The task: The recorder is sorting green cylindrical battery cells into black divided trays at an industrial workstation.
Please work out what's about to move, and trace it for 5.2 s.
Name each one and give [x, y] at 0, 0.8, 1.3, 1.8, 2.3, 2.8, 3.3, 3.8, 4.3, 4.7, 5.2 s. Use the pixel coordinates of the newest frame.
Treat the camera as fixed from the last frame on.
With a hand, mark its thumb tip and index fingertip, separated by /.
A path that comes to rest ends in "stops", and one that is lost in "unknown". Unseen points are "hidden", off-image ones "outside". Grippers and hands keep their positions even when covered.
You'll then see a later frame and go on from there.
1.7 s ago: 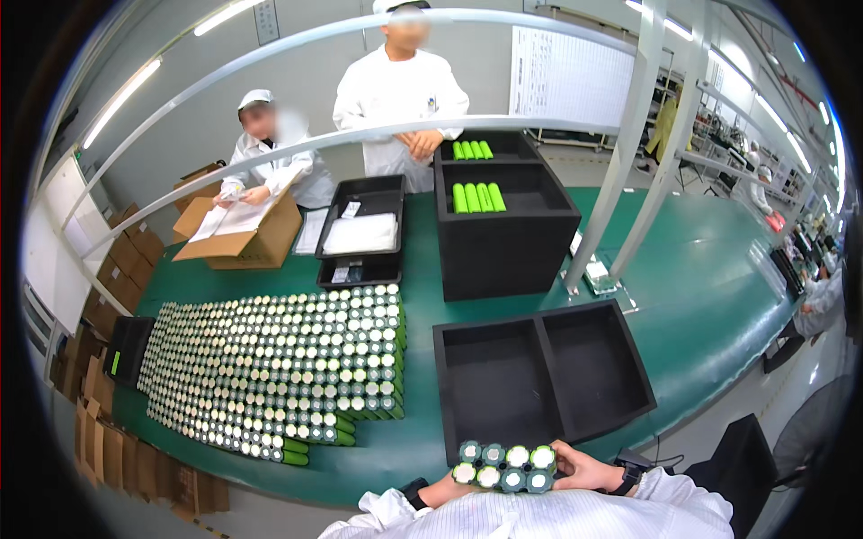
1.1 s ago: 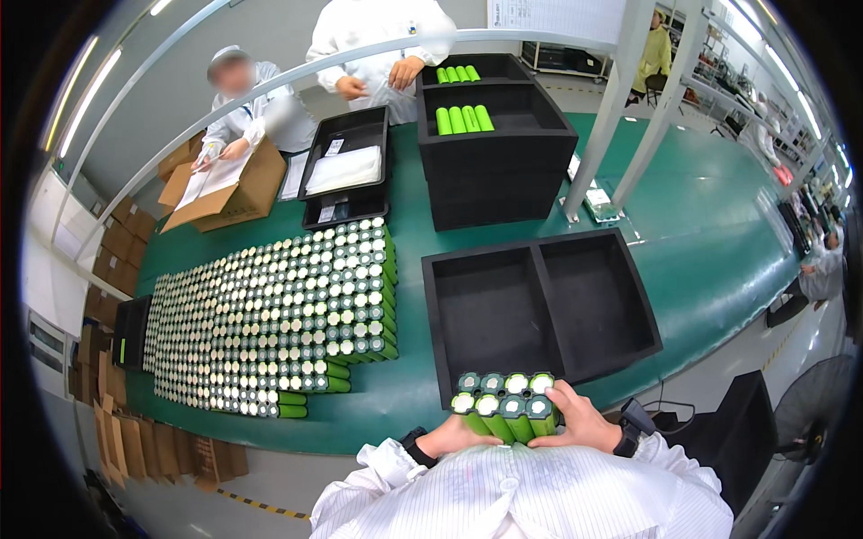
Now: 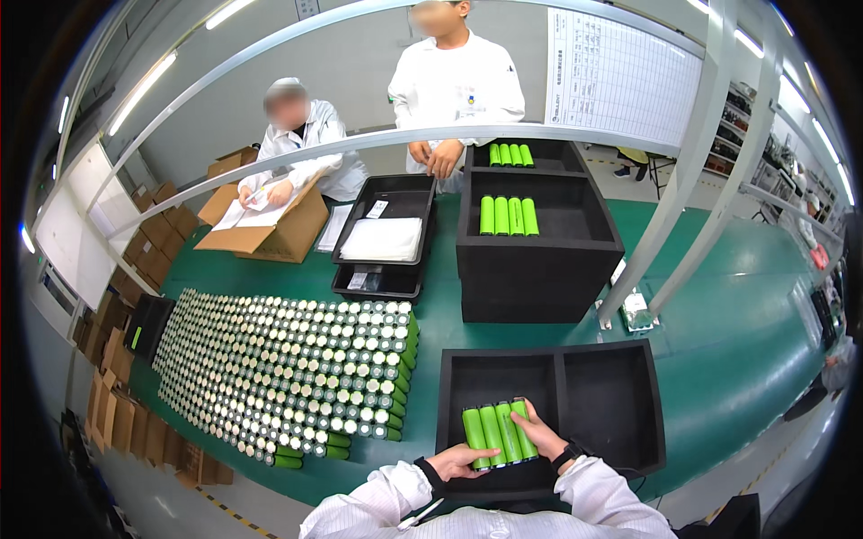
bunch of green battery cells: [499, 434] [504, 416] [503, 420] [503, 418] [506, 423] [506, 423] [511, 421] [498, 427] stops
bunch of green battery cells: [318, 443] [318, 443] [318, 443] [318, 443] [318, 443] [318, 443] [318, 443] [318, 443] [318, 443] [342, 436] [348, 441]
left hand: [498, 450]/[498, 447] [500, 416]/[497, 434] [498, 418]/[487, 433] [497, 417]/[488, 430] [495, 417]/[474, 425] [487, 391]/[490, 391] [485, 425]/[478, 402] [376, 514]/[364, 504] [331, 456]/[313, 446] [350, 455]/[329, 440] [359, 460]/[342, 445]
right hand: [512, 413]/[515, 398] [517, 397]/[525, 388] [515, 401]/[526, 390] [515, 402]/[530, 391] [519, 411]/[535, 394] [517, 453]/[533, 428] [534, 459]/[551, 420] [502, 467]/[503, 439] [378, 490]/[376, 463] [359, 463]/[383, 443] [360, 460]/[375, 440]

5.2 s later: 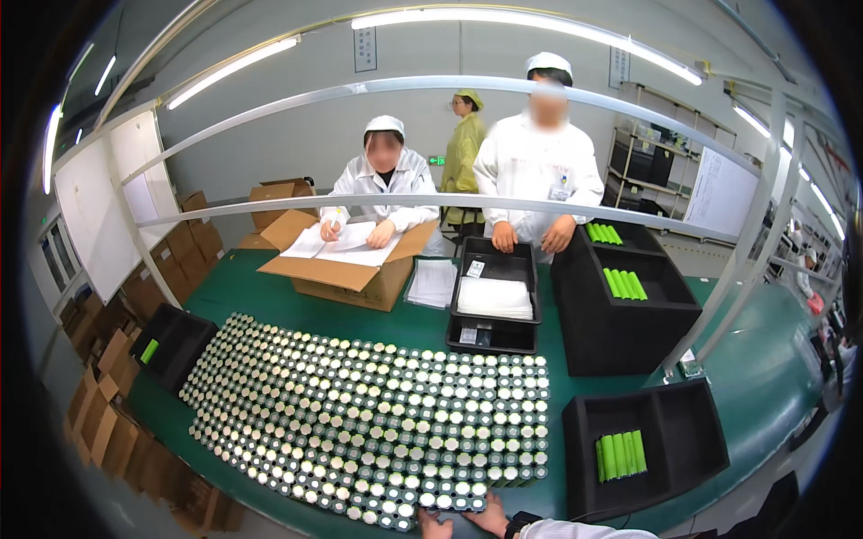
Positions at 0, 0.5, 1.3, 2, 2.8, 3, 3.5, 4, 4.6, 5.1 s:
bunch of green battery cells: [452, 499] [475, 503] [490, 504] [488, 507] [479, 515] [483, 518] [565, 514] [692, 474] [710, 441] [683, 445]
left hand: [447, 519]/[423, 505] [458, 528]/[430, 510] [470, 520]/[451, 496] [467, 521]/[453, 502] [477, 534]/[471, 512] [490, 530]/[484, 508] [548, 526]/[543, 503] [656, 520]/[649, 485] [694, 477]/[691, 460] [673, 475]/[673, 471]
right hand: [462, 517]/[473, 495] [484, 521]/[484, 507] [513, 521]/[520, 490] [507, 517]/[500, 496] [499, 523]/[490, 493] [505, 530]/[496, 500] [587, 524]/[587, 491] [700, 483]/[701, 450] [716, 444]/[707, 422] [687, 438]/[677, 429]

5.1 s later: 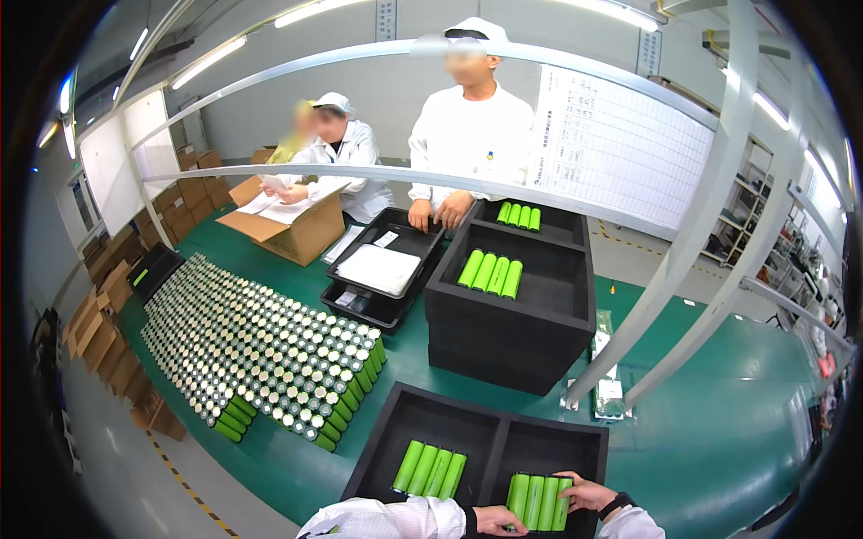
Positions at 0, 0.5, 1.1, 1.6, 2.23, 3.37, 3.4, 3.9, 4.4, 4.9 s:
left hand: [520, 531]/[527, 527] [526, 524]/[530, 519] [522, 517]/[519, 513] [513, 516]/[504, 502] [365, 481]/[358, 459] [382, 465]/[370, 451] [383, 465]/[370, 451] [385, 474]/[378, 455] stops
right hand: [559, 496]/[556, 478] [555, 494]/[552, 479] [550, 494]/[551, 478] [544, 512]/[565, 487] [502, 531]/[521, 494] [506, 519]/[525, 483] [507, 520]/[525, 482] [510, 523]/[535, 508] [532, 525]/[545, 514] [531, 528]/[544, 516]

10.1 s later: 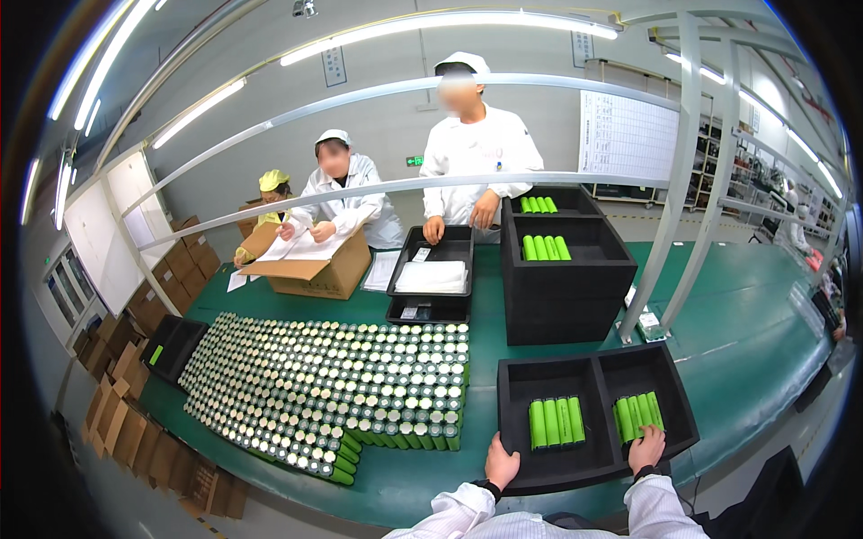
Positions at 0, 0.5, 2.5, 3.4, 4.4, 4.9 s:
black divided foam tray: [605, 414] [605, 414] [601, 414] [596, 414] [702, 400] [734, 360]
right hand: [640, 441]/[645, 429] [624, 412]/[633, 383] unknown

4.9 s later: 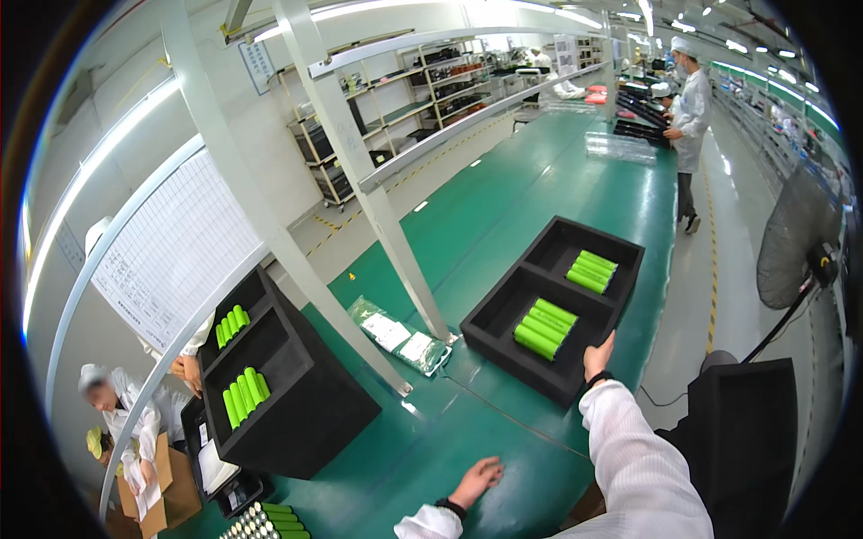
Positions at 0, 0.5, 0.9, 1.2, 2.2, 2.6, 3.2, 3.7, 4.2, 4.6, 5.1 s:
black divided foam tray: [560, 299] [563, 292] [563, 292] [563, 292] [563, 292] [563, 292] [563, 292] [560, 285] [571, 321] [600, 308] hidden
black divided foam tray: [744, 451] [744, 451] [744, 451] [749, 469] [686, 532] outside [419, 525] [412, 474] [409, 477] [403, 477] [407, 496]
left hand: [494, 468]/[498, 460] [473, 534]/[480, 530] outside/[481, 534] outside outside outside outside outside outside outside outside
right hand: [592, 348]/[613, 328] [587, 397]/[606, 373] [677, 441]/[706, 405] [696, 456]/[725, 423] outside outside [495, 518]/[485, 513] [546, 368]/[552, 344] [561, 408]/[557, 387] [555, 402]/[553, 379] [550, 400]/[553, 378]

